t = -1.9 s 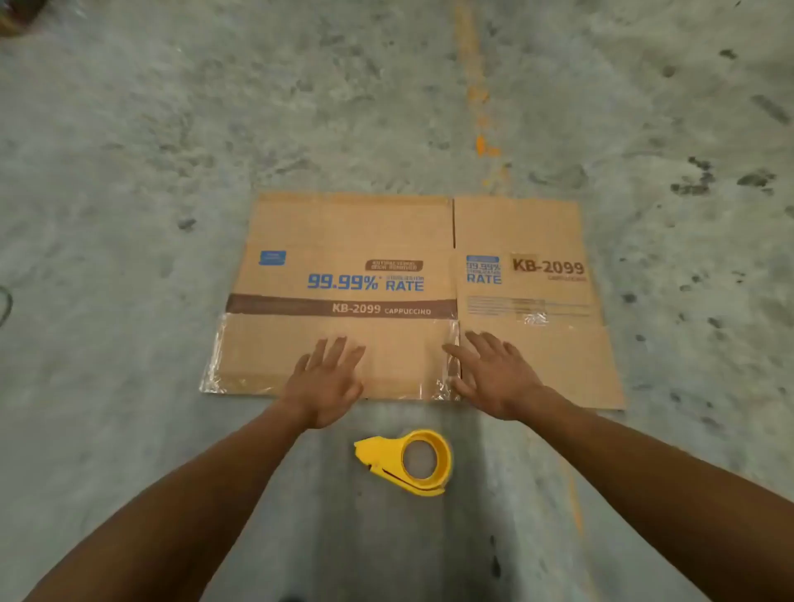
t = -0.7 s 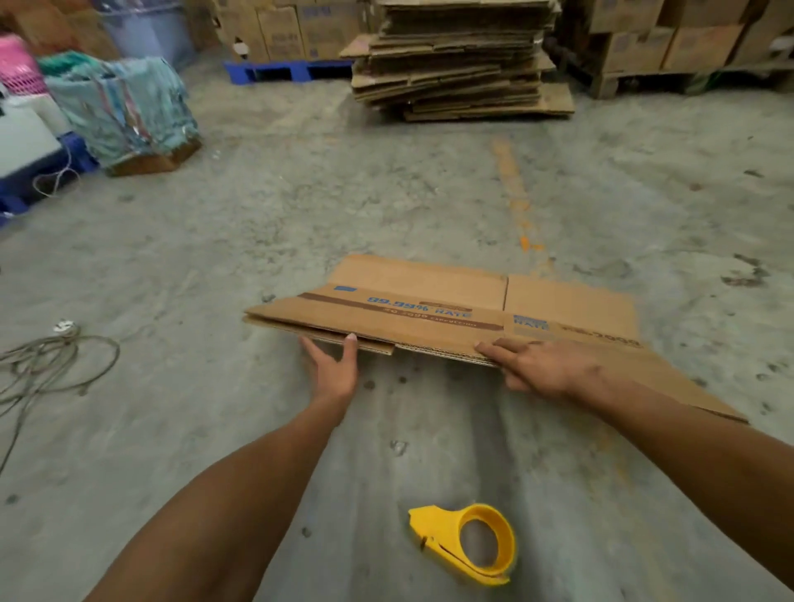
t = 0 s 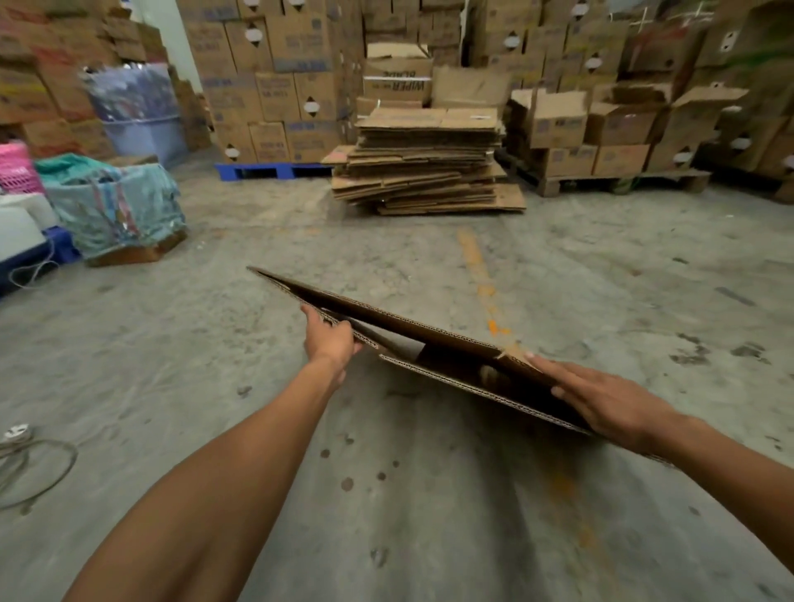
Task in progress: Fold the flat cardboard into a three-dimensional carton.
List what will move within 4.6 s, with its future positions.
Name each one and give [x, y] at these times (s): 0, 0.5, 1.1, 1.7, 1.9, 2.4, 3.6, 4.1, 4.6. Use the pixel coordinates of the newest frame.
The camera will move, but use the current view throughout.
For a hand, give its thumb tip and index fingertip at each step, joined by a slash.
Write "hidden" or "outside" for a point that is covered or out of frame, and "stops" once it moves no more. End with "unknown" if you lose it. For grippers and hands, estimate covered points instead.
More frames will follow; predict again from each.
brown cardboard carton: [447, 362] [494, 325] [481, 359] [473, 351] [473, 352] [480, 359] [492, 356] stops
left hand: [347, 328]/[301, 302] [340, 256]/[333, 223] [335, 253]/[326, 235] [365, 306]/[328, 243] [373, 305]/[330, 246] [369, 262]/[349, 246] [424, 289]/[408, 307] [456, 358]/[422, 358] [448, 357]/[423, 357]
right hand: [553, 389]/[528, 351] [606, 254]/[587, 223] [614, 251]/[603, 239] [560, 235]/[566, 248] [552, 277]/[558, 288] [560, 336]/[575, 320] [510, 260]/[515, 245] [564, 357]/[554, 326] [544, 227]/[547, 189]

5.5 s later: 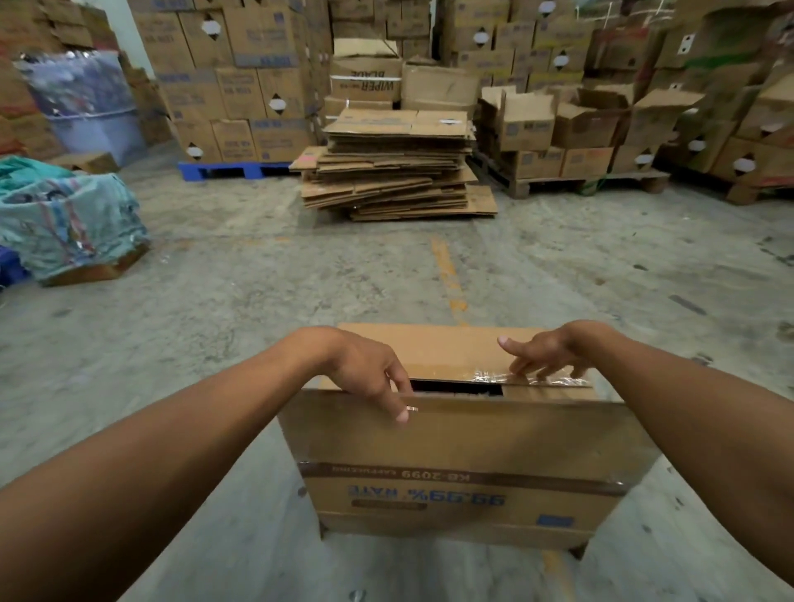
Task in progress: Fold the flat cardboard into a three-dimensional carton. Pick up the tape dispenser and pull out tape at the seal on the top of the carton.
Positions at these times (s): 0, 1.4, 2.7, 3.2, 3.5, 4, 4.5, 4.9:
brown cardboard carton: [459, 432] [434, 483] [447, 488] stops
yellow tape dispenser: hidden outside outside outside outside [437, 432] [447, 419] [454, 420]
left hand: [409, 418]/[410, 406] [343, 416]/[325, 395] [354, 430]/[329, 396] [355, 432]/[331, 398] [351, 430]/[331, 397] [341, 427]/[335, 404] [346, 401]/[354, 406] [387, 385]/[398, 421]
right hand: [498, 338]/[517, 374] [519, 416]/[530, 407] outside outside [390, 598]/[350, 565] [430, 395]/[409, 378] [446, 376]/[441, 399] [449, 385]/[420, 367]

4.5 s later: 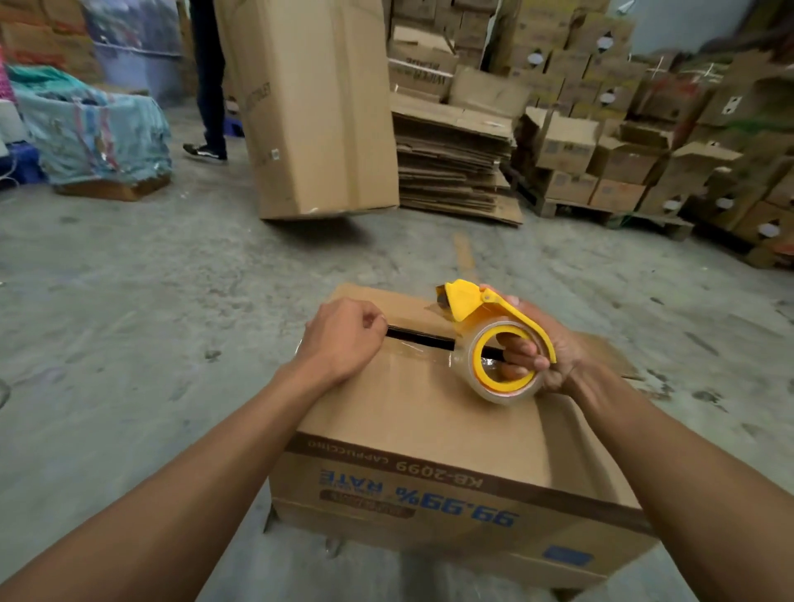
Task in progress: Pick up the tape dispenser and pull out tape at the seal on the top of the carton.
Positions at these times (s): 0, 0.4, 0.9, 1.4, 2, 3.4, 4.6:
yellow tape dispenser: [496, 341] [504, 343] [507, 320] [452, 273] [469, 277] [501, 281] [398, 278]
left hand: [380, 315]/[385, 326] [435, 298]/[439, 337] [423, 304]/[422, 311] [368, 265]/[361, 267] [392, 259]/[387, 260] [372, 266]/[367, 261] [295, 279]/[301, 276]
right hand: [505, 294]/[495, 316] [512, 296]/[473, 286] [517, 273]/[476, 267] [456, 237]/[425, 230] [478, 237]/[444, 230] [503, 253]/[471, 235] [377, 254]/[361, 248]

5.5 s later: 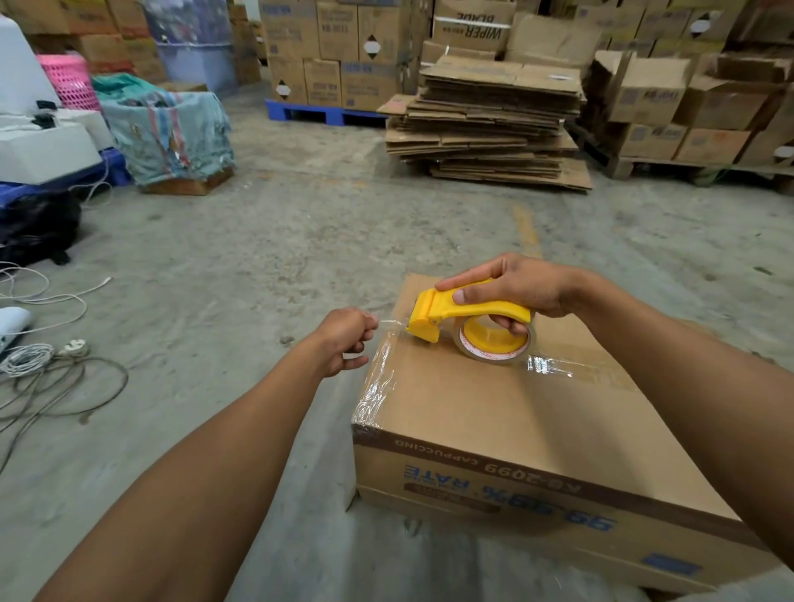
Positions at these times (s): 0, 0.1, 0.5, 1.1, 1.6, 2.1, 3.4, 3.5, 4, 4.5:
yellow tape dispenser: [475, 323] [473, 323] [476, 326] [476, 327] [504, 329] [625, 355] [788, 377] [782, 380] [773, 377] outside
left hand: [372, 322]/[378, 322] [374, 328]/[377, 327] [394, 330]/[396, 348] [441, 354]/[406, 308] [437, 353]/[401, 312] [437, 346]/[414, 309] [553, 374]/[535, 329] [551, 373]/[534, 329] [656, 392]/[637, 346] [657, 393]/[643, 346]
right hand: [457, 298]/[437, 289] [457, 300]/[436, 289] [458, 299]/[438, 291] [450, 303]/[432, 296] [488, 304]/[462, 294] [604, 329]/[574, 316] [768, 357]/[716, 340] [751, 365]/[709, 347] [747, 366]/[698, 348] [790, 363]/[725, 345]

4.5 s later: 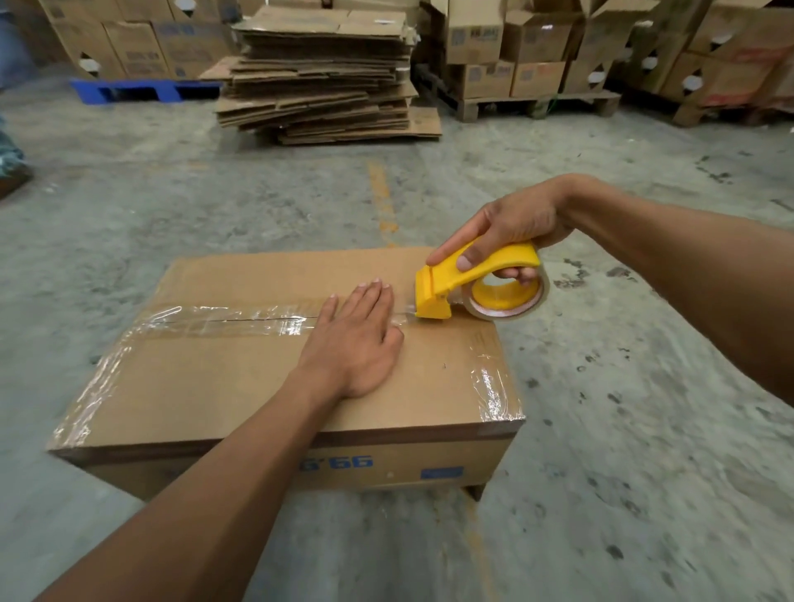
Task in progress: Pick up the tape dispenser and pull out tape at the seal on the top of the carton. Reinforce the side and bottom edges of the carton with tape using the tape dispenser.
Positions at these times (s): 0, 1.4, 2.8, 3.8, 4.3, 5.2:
yellow tape dispenser: [483, 279] [584, 292] [569, 304] [539, 283] [545, 287] [571, 324]
left hand: [393, 321]/[387, 279] [485, 324]/[466, 279] [505, 324]/[466, 340] [462, 183]/[468, 263] [493, 198]/[479, 249] [484, 280]/[484, 310]
right hand: [466, 266]/[434, 262] [566, 289]/[533, 274] [538, 284]/[533, 266] [566, 224]/[531, 212] [586, 228]/[568, 262] [599, 268]/[554, 245]

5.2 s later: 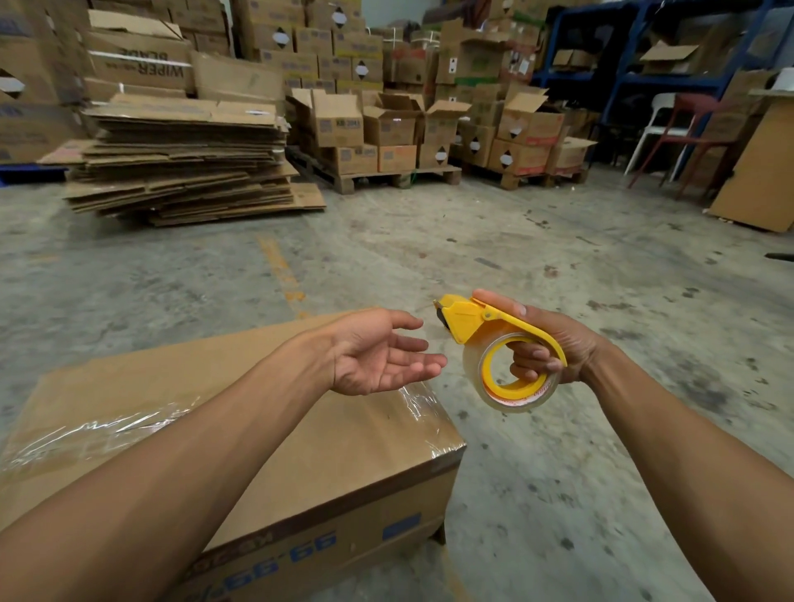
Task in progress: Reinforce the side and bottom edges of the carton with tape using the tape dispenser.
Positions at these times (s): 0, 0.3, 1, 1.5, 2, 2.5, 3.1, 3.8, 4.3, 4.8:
yellow tape dispenser: [502, 351] [506, 348] [510, 370] [430, 337] [419, 347] [413, 353] [412, 354] [448, 404] [449, 427] [501, 499]
left hand: [428, 330]/[431, 355] [449, 332]/[452, 349] [359, 318]/[361, 325] [369, 288]/[368, 295] [372, 302]/[370, 307] [375, 301]/[370, 297] [374, 303]/[382, 288] [380, 317]/[391, 304] [399, 363]/[422, 345] [398, 363]/[422, 348]
right hand: [513, 306]/[473, 293] [515, 303]/[474, 293] [499, 336]/[471, 320] [409, 298]/[414, 287] [395, 310]/[404, 297] [391, 316]/[400, 304] [389, 317]/[400, 308] [422, 356]/[417, 356] [419, 374]/[427, 362] [477, 440]/[471, 415]

